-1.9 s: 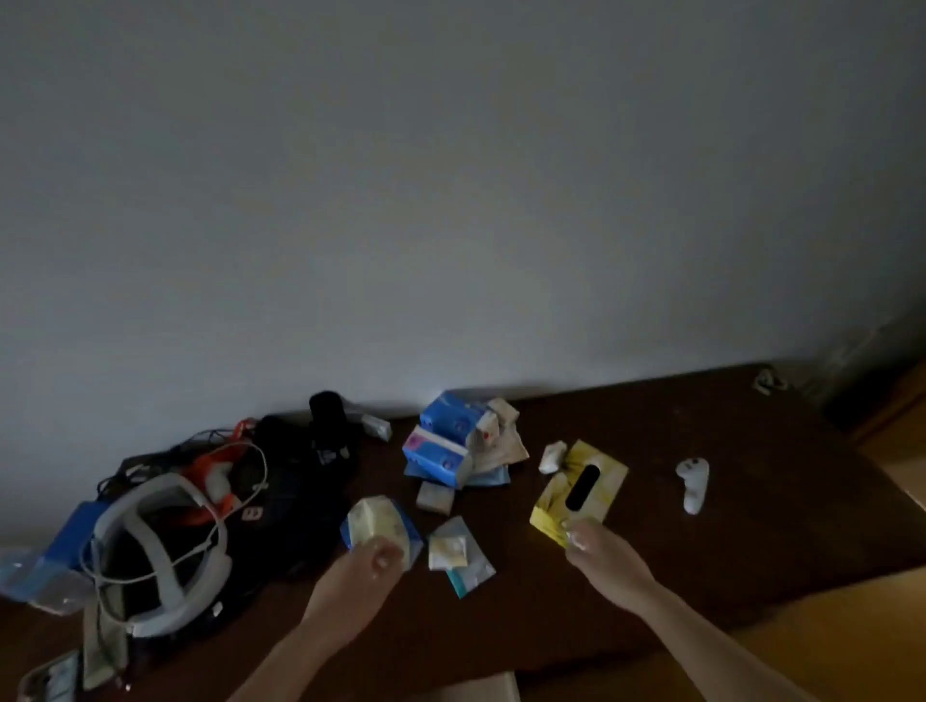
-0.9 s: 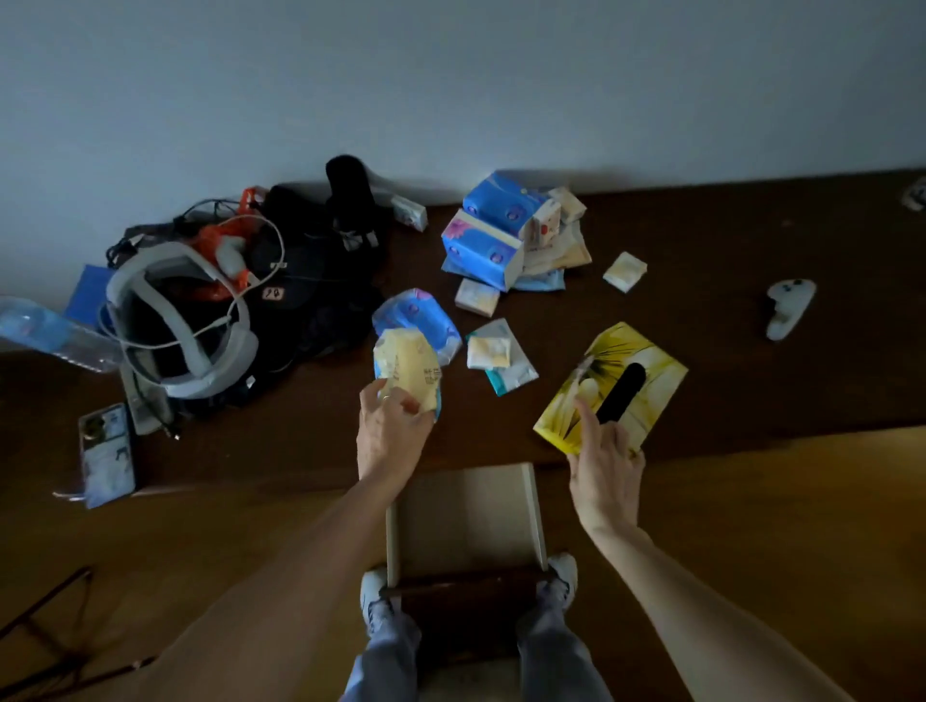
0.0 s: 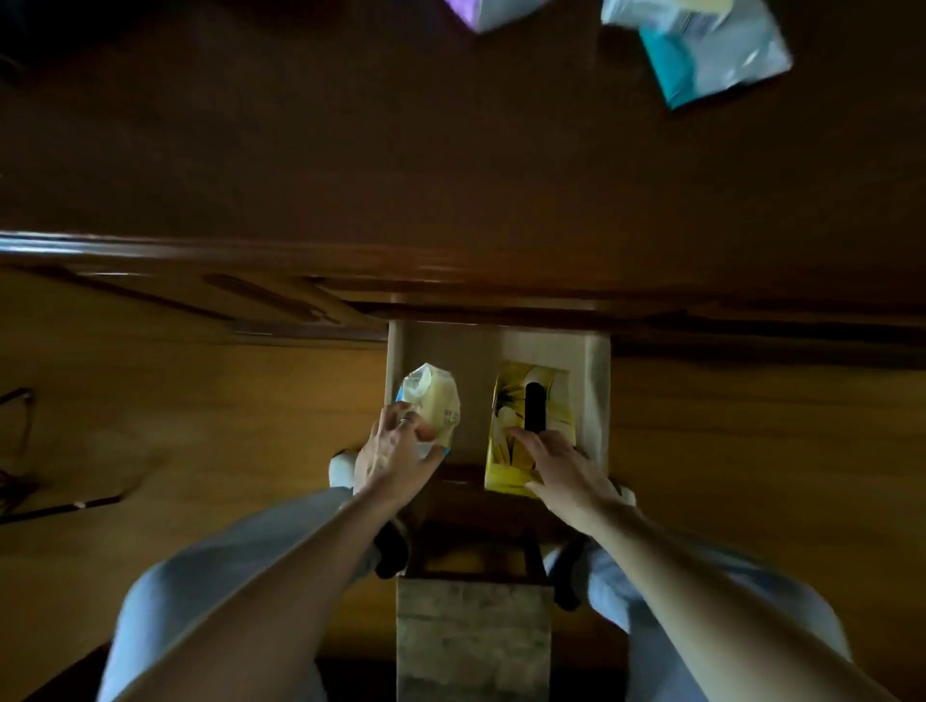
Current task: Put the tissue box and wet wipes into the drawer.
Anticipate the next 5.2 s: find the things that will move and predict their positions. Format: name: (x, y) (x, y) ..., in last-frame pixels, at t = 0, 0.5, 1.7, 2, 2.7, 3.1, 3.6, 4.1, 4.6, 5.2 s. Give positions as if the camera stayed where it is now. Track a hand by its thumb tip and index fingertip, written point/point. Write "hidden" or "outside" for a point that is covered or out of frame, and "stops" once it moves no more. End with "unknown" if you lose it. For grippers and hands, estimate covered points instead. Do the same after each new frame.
yellow floral tissue box: (530, 427) (472, 416) (473, 453) (434, 450) (418, 482) (418, 482) (427, 439) stops
pale yellow soft tissue pack: (430, 405) (427, 393) (386, 420) (373, 410) (411, 433) (458, 463) (485, 454) (479, 459) hidden hidden
crumpled blue soft tissue pack: (492, 12) (492, 12) (492, 12) (492, 12) (492, 12) (492, 12) (492, 12) (492, 12) (492, 12) outside
white and teal wet wipe packet: (716, 55) (716, 55) (716, 55) (716, 55) (716, 55) (716, 55) (716, 55) (716, 55) (716, 55) (676, 43)
small cream pocket tissue pack: (668, 13) (668, 13) (668, 13) (668, 13) (668, 13) (668, 13) (668, 13) (668, 13) (668, 13) outside
left hand: (444, 448)/(426, 439) (429, 423)/(419, 413) (395, 426)/(364, 395) (378, 416)/(346, 398) (405, 423)/(388, 396) (447, 435)/(437, 407) (438, 441)/(435, 407) (446, 447)/(441, 415) (434, 309)/(461, 293) (533, 35)/outside
right hand: (526, 481)/(515, 420) (473, 428)/(462, 396) (486, 410)/(507, 402) (448, 409)/(479, 398) (450, 395)/(474, 378) (469, 423)/(477, 415) (496, 435)/(508, 414) (498, 435)/(505, 426) (615, 333)/(602, 318) (646, 43)/outside

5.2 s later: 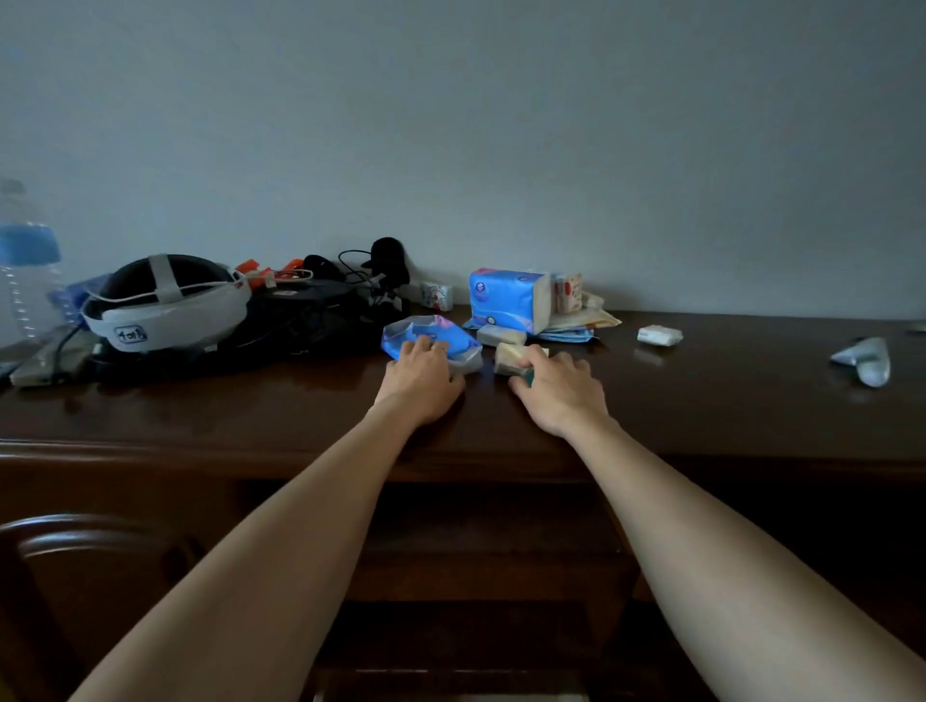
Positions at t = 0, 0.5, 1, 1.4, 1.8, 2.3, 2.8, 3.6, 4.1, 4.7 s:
crumpled blue soft tissue pack: (431, 342) (446, 492) outside outside outside outside outside outside outside outside
white and teal wet wipe packet: (527, 376) (570, 465) outside hidden hidden hidden hidden outside outside outside
small cream pocket tissue pack: (514, 358) (544, 427) outside outside outside outside hidden hidden hidden outside
left hand: (459, 374)/(443, 345) (454, 562)/(456, 531) outside outside outside outside outside outside outside outside
right hand: (513, 376)/(524, 362) (565, 487)/(584, 437) outside outside outside outside outside outside outside outside

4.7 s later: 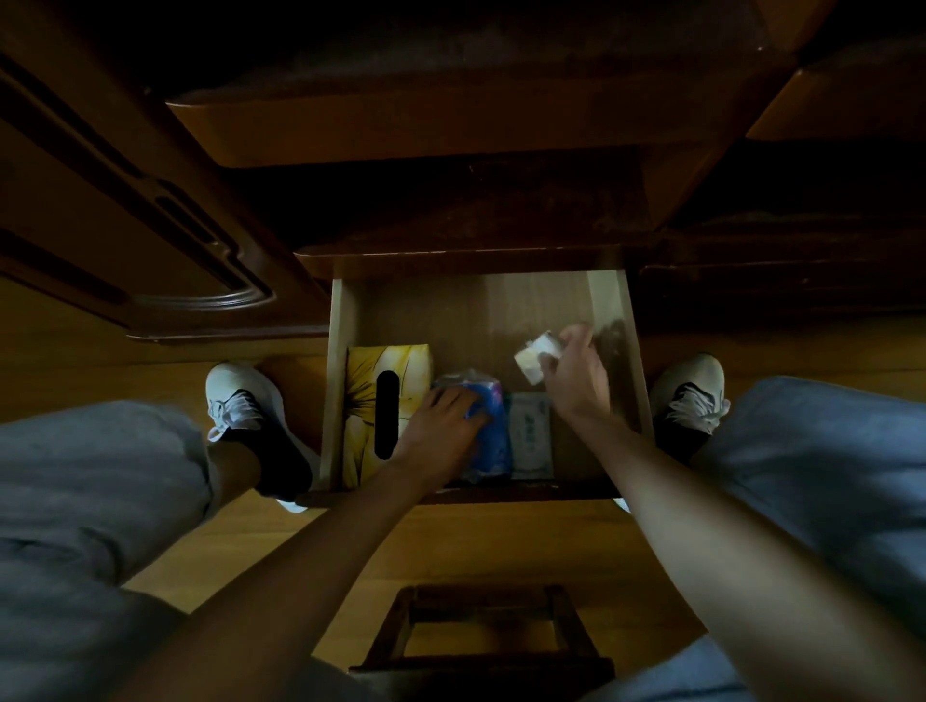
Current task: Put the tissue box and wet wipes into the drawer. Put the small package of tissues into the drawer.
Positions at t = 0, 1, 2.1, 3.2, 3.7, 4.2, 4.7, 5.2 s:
small cream pocket tissue pack: (538, 356) (457, 368) (457, 368) (457, 368) (457, 368) (457, 368) (456, 354) (344, 357)
small cream pocket tissue pack: outside outside outside outside (418, 302) (357, 383) (348, 400) (339, 392)
small white pocket tissue pack: outside outside outside outside (441, 270) (335, 357) (332, 373) (310, 367)
left hand: (474, 439)/(489, 408) (433, 410)/(417, 355) outside unknown
right hand: (548, 355)/(566, 332) (467, 330)/(500, 312) outside outside (465, 324)/(452, 293) (480, 347)/(476, 328) (467, 346)/(471, 342) (356, 363)/(357, 342)

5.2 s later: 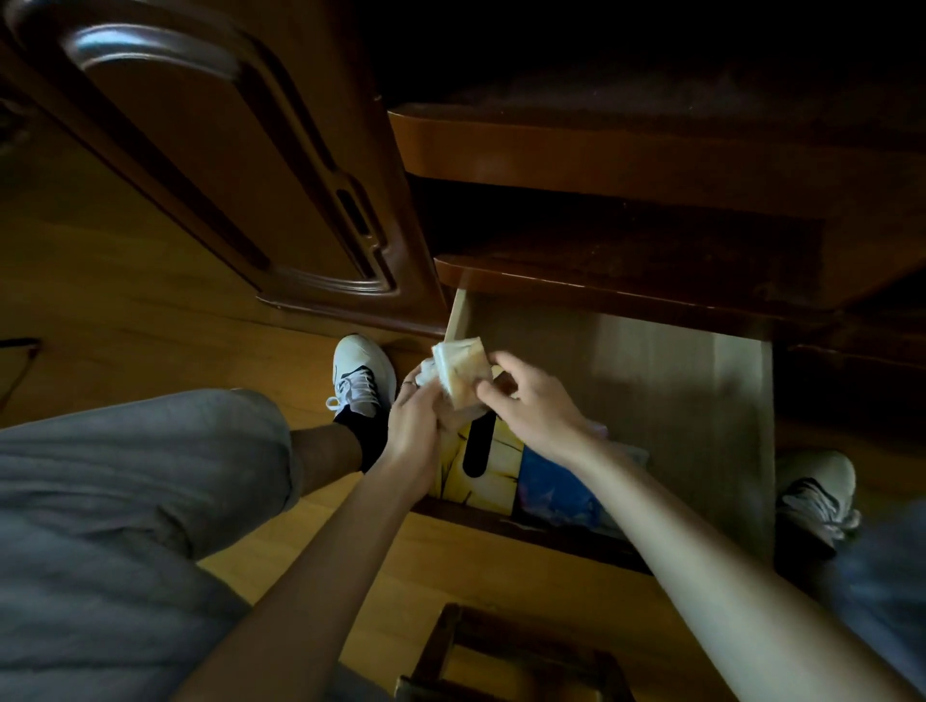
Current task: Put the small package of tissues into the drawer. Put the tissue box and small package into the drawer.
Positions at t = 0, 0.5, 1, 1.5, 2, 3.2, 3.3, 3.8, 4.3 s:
small cream pocket tissue pack: (464, 371) (449, 387) (448, 382) (453, 373) (460, 372) (480, 338) stops
small white pocket tissue pack: (428, 372) (428, 375) (435, 375) (437, 362) (444, 355) hidden hidden hidden hidden
left hand: (450, 393)/(448, 370) (414, 355)/(450, 361) (439, 345)/(457, 359) (424, 350)/(469, 354) (439, 358)/(463, 355) (437, 376)/(440, 337) (436, 379)/(441, 337) (455, 366)/(456, 317) unknown
right hand: (475, 379)/(475, 356) (445, 397)/(457, 348) (443, 394)/(453, 333) (440, 385)/(456, 328) (440, 383)/(460, 325) (485, 354)/(506, 357) (482, 355)/(505, 357) (530, 367)/(528, 349) unknown

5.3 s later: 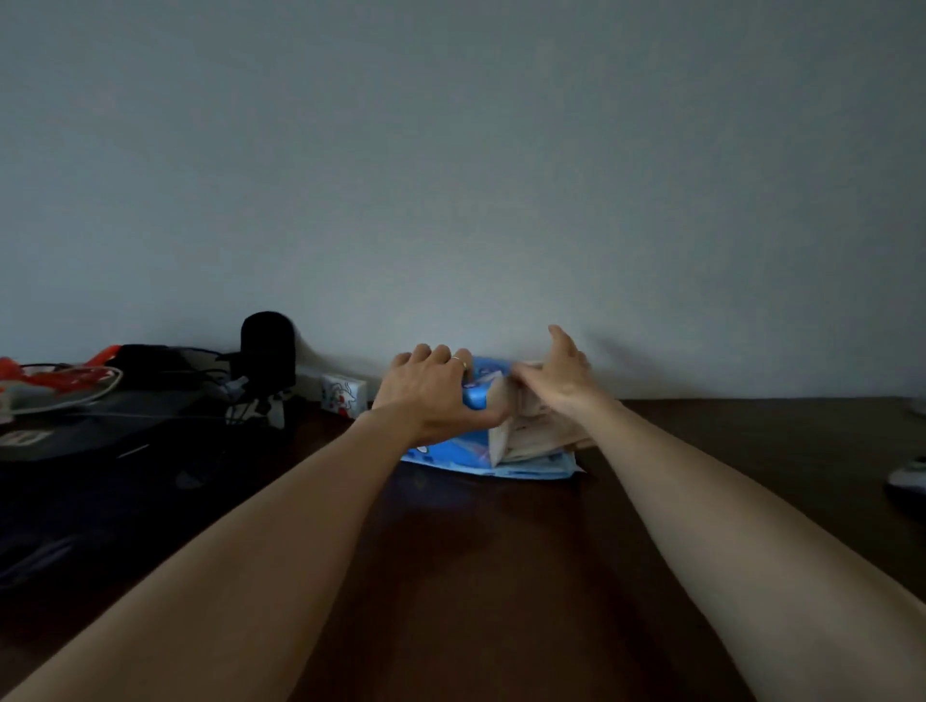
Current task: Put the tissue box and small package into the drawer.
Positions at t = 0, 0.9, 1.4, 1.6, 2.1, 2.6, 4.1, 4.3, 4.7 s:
blue rectangular tissue pack: (466, 421) outside hidden hidden hidden hidden hidden hidden hidden
small red and white tissue pack: (530, 391) (648, 534) hidden hidden hidden hidden outside outside outside
left hand: (505, 407)/(464, 381) outside/(300, 626) unknown
right hand: (514, 368)/(548, 341) (573, 586)/(676, 451) unknown

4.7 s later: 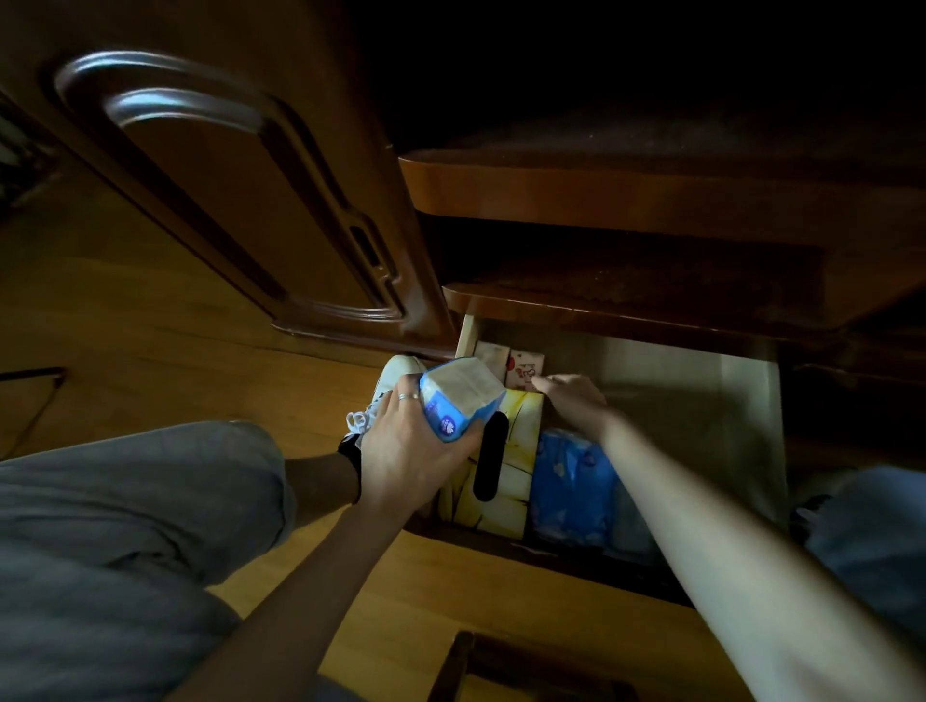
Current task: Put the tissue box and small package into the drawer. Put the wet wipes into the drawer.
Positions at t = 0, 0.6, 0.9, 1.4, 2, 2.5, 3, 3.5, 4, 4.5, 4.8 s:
blue rectangular tissue pack: (460, 397) (601, 473) (757, 474) (699, 500) (697, 533) (704, 529) (704, 529) (704, 529) hidden hidden hidden
left hand: (484, 424)/(434, 383) (567, 405)/(572, 410) (568, 438)/(559, 420) (568, 457)/(570, 446) (564, 483)/(570, 461) (564, 523)/(558, 514) (563, 521)/(553, 506) (579, 479)/(582, 458) outside outside outside
right hand: (533, 378)/(538, 389) (618, 472)/(622, 443) (757, 471)/(780, 467) (703, 500)/(717, 443) (655, 530)/(674, 462) (619, 497)/(626, 464) (629, 481)/(618, 455) (699, 449)/(679, 417) outside outside outside

